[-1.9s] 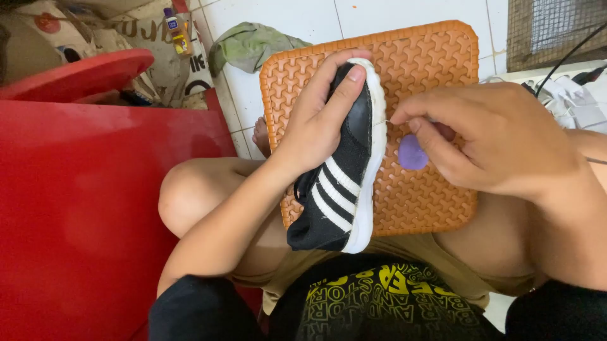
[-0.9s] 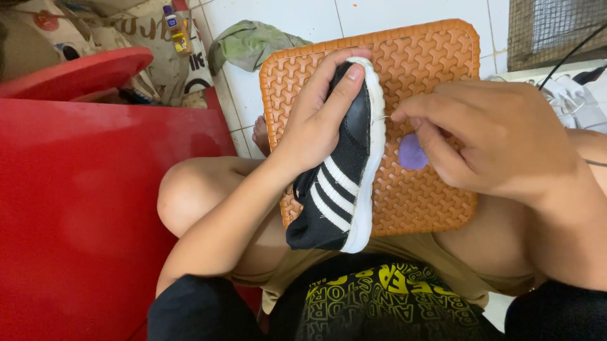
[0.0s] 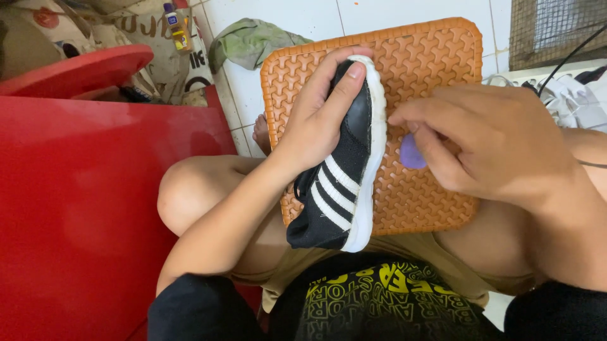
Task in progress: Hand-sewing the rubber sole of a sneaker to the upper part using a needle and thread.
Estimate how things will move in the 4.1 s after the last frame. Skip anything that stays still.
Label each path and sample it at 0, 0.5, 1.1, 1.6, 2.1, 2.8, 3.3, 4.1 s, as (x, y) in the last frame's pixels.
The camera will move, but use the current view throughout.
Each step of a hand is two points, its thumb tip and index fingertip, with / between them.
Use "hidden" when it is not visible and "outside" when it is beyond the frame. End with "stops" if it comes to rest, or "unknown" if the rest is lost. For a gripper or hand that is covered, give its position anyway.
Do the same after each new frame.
thin needle tool with white handle: (387, 122) (387, 119) (388, 136) (384, 137) (386, 135) (385, 146) stops
right hand: (421, 121)/(398, 120) (422, 115)/(403, 119) (421, 136)/(400, 137) (414, 135)/(395, 134) (417, 134)/(399, 133) (410, 143)/(399, 142) stops

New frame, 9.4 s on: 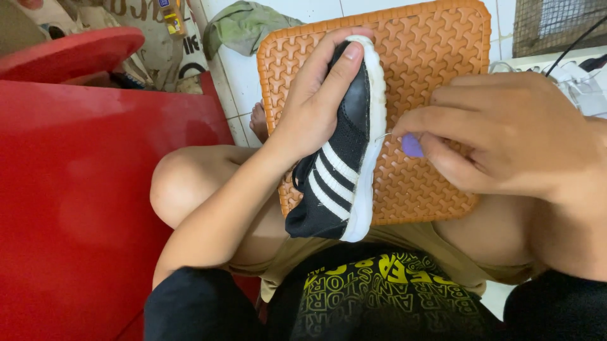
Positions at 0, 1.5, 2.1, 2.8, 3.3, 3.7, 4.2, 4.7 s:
black sneaker with white stripes: (347, 150) (345, 150) (345, 150) (342, 151) (343, 150) (376, 176) (373, 192) (375, 193)
thin needle tool with white handle: (388, 134) (384, 127) (383, 121) (399, 98) (387, 99) (407, 115) (417, 127) (411, 123)
left hand: (355, 49)/(374, 36) (353, 50)/(372, 36) (353, 49)/(372, 39) (350, 53)/(368, 34) (358, 114)/(365, 27) (383, 123)/(387, 53) (392, 137)/(417, 61) (387, 134)/(421, 89)
right hand: (415, 132)/(402, 130) (423, 108)/(395, 120) (417, 100)/(398, 113) (403, 104)/(392, 94) (374, 120)/(362, 73) (396, 135)/(382, 96) (404, 145)/(390, 100) (399, 149)/(386, 97)

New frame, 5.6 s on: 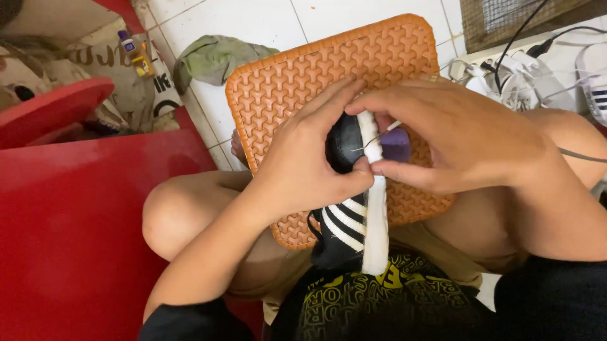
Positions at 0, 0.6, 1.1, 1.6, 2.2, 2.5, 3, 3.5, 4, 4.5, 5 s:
left hand: (364, 164)/(363, 81) (354, 144)/(366, 88) (366, 156)/(367, 90) (353, 137)/(364, 98) (358, 145)/(365, 99) (362, 157)/(362, 92) (373, 151)/(365, 91) (339, 103)/(340, 102) (361, 129)/(360, 94) (339, 111)/(345, 81) (328, 96)/(340, 82)
right hand: (374, 170)/(351, 114) (381, 177)/(356, 117) (381, 177)/(356, 118) (380, 181)/(355, 122) (378, 181)/(354, 123) (376, 176)/(352, 119) (376, 176)/(354, 115) (376, 180)/(355, 118) (377, 180)/(354, 110) stops

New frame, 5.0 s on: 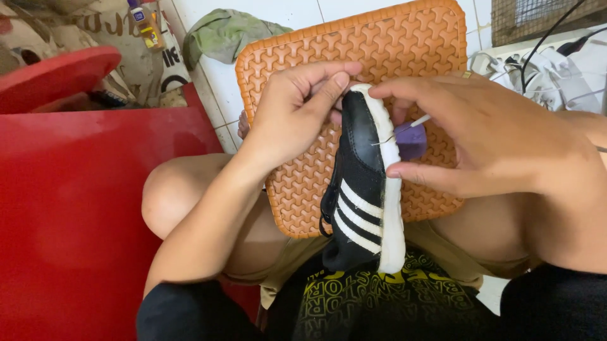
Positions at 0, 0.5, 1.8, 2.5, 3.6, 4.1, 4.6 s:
black sneaker with white stripes: (367, 180) (368, 182) (363, 184) (327, 110) (339, 102) (332, 96) (329, 96)
thin needle tool with white handle: (406, 128) (406, 128) (401, 126) (385, 124) (376, 80) (360, 89) (356, 94)
left hand: (346, 80)/(360, 65) (357, 126)/(373, 82) (352, 82)/(359, 88) (280, 24)/(286, 8) (339, 76)/(278, 2) (327, 70)/(313, 34) (328, 70)/(314, 34)
right hand: (395, 175)/(371, 96) (392, 178)/(372, 96) (386, 177)/(366, 91) (370, 141)/(361, 96) (402, 86)/(383, 76) (383, 91)/(368, 81) (382, 90)/(366, 85)

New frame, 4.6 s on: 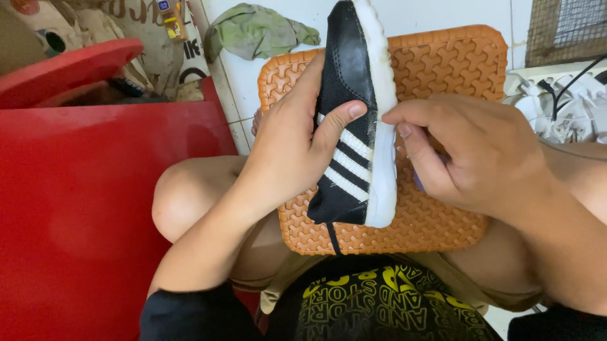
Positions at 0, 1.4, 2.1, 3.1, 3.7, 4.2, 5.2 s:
thin needle tool with white handle: (383, 122) (428, 121) (438, 118) (402, 106) (410, 109) (392, 141) (390, 143)
left hand: (359, 102)/(347, 58) (361, 104)/(346, 54) (357, 103)/(345, 57) (344, 97)/(353, 73) (361, 135)/(332, 55) (361, 127)/(342, 53) (363, 127)/(346, 55)
right hand: (411, 122)/(394, 115) (398, 117)/(405, 110) (393, 144)/(482, 32) (383, 137)/(386, 65) (435, 127)/(426, 121) (418, 144)/(406, 132) (414, 141)/(402, 137)

